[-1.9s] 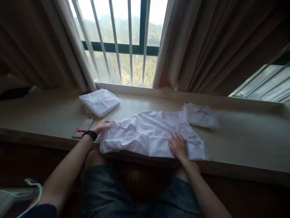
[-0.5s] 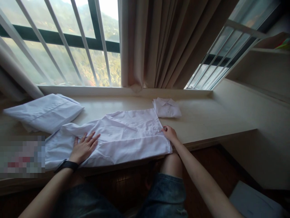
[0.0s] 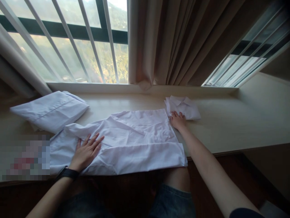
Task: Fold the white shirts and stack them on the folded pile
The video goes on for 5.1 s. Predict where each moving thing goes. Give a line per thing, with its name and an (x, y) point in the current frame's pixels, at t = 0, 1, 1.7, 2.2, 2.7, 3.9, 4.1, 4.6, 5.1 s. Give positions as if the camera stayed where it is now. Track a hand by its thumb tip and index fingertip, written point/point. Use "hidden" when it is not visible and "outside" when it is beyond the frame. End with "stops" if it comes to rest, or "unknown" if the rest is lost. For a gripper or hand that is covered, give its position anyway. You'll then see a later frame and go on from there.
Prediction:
small folded white collared shirt: (184, 108) (192, 109) stops
left hand: (99, 146)/(104, 137) (93, 127)/(94, 123) (91, 127)/(90, 121) (89, 126)/(90, 121) (118, 139)/(121, 132) (112, 151)/(112, 144) (112, 151)/(112, 143) (111, 151)/(113, 144) (112, 145)/(113, 141)
right hand: (171, 117)/(172, 113) (163, 136)/(162, 131) (130, 114)/(127, 114) (138, 118)/(136, 117) (165, 127)/(165, 121) (192, 168)/(194, 163) (192, 169)/(193, 167) (201, 165)/(200, 158) (195, 153)/(194, 152)

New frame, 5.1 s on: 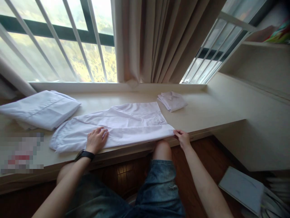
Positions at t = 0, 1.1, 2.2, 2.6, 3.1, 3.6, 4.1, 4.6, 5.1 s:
left hand: (108, 133)/(108, 131) (90, 140)/(87, 144) (107, 143)/(111, 135) (88, 144)/(91, 136) (125, 135)/(126, 127) (124, 134)/(125, 125) (124, 135)/(124, 126) (122, 134)/(122, 126) (100, 121)/(102, 121)
right hand: (173, 131)/(173, 132) (153, 128)/(153, 123) (145, 130)/(142, 124) (157, 128)/(154, 123) (157, 109)/(153, 104) (147, 103)/(147, 102) (160, 110)/(158, 110) (164, 124)/(160, 122) (164, 126)/(161, 123)

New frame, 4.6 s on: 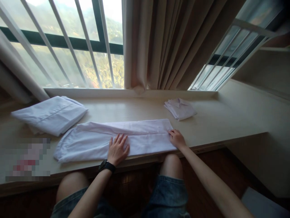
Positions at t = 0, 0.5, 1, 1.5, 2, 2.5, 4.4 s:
left hand: (127, 144)/(127, 136) (106, 128)/(108, 129) (82, 128)/(83, 129) (108, 134)/(111, 134) (127, 136)/(129, 129) (114, 130)/(111, 124) (122, 140)/(123, 133)

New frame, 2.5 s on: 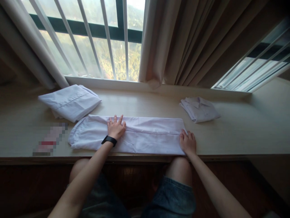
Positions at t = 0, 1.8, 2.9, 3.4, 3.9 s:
white collared button-up shirt: (129, 134) (127, 136) (129, 136) (117, 136) (113, 136)
left hand: (124, 123)/(122, 116) (132, 134)/(133, 128) (129, 133)/(129, 126) (129, 133)/(129, 126) (124, 134)/(127, 128)

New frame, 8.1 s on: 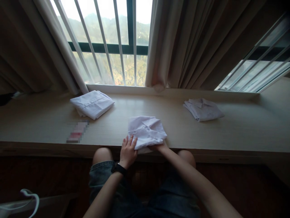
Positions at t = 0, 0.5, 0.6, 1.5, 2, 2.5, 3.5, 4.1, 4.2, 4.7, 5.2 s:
left hand: (135, 149)/(137, 138) (147, 154)/(142, 142) (152, 157)/(147, 144) (135, 126)/(133, 121) (137, 129)/(135, 127) (138, 130)/(136, 128) (147, 132)/(147, 125) (143, 128)/(143, 122) (142, 129)/(143, 123) (146, 139)/(148, 131) (144, 152)/(144, 138)

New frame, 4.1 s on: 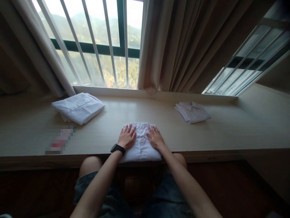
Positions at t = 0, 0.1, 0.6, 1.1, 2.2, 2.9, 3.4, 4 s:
white collared button-up shirt: (141, 142) (141, 142) (141, 140) (142, 141) (143, 131) (141, 131) (142, 131) (141, 134)
left hand: (135, 133)/(135, 127) (135, 134)/(135, 128) (139, 145)/(140, 136) (137, 159)/(136, 144) (131, 142)/(139, 134) (135, 136)/(136, 129) (128, 134)/(128, 128) (125, 144)/(122, 139)
right hand: (147, 134)/(149, 127) (150, 135)/(151, 128) (145, 147)/(144, 138) (147, 155)/(145, 143) (152, 144)/(146, 136) (147, 136)/(148, 129) (158, 137)/(159, 132) (160, 145)/(161, 139)

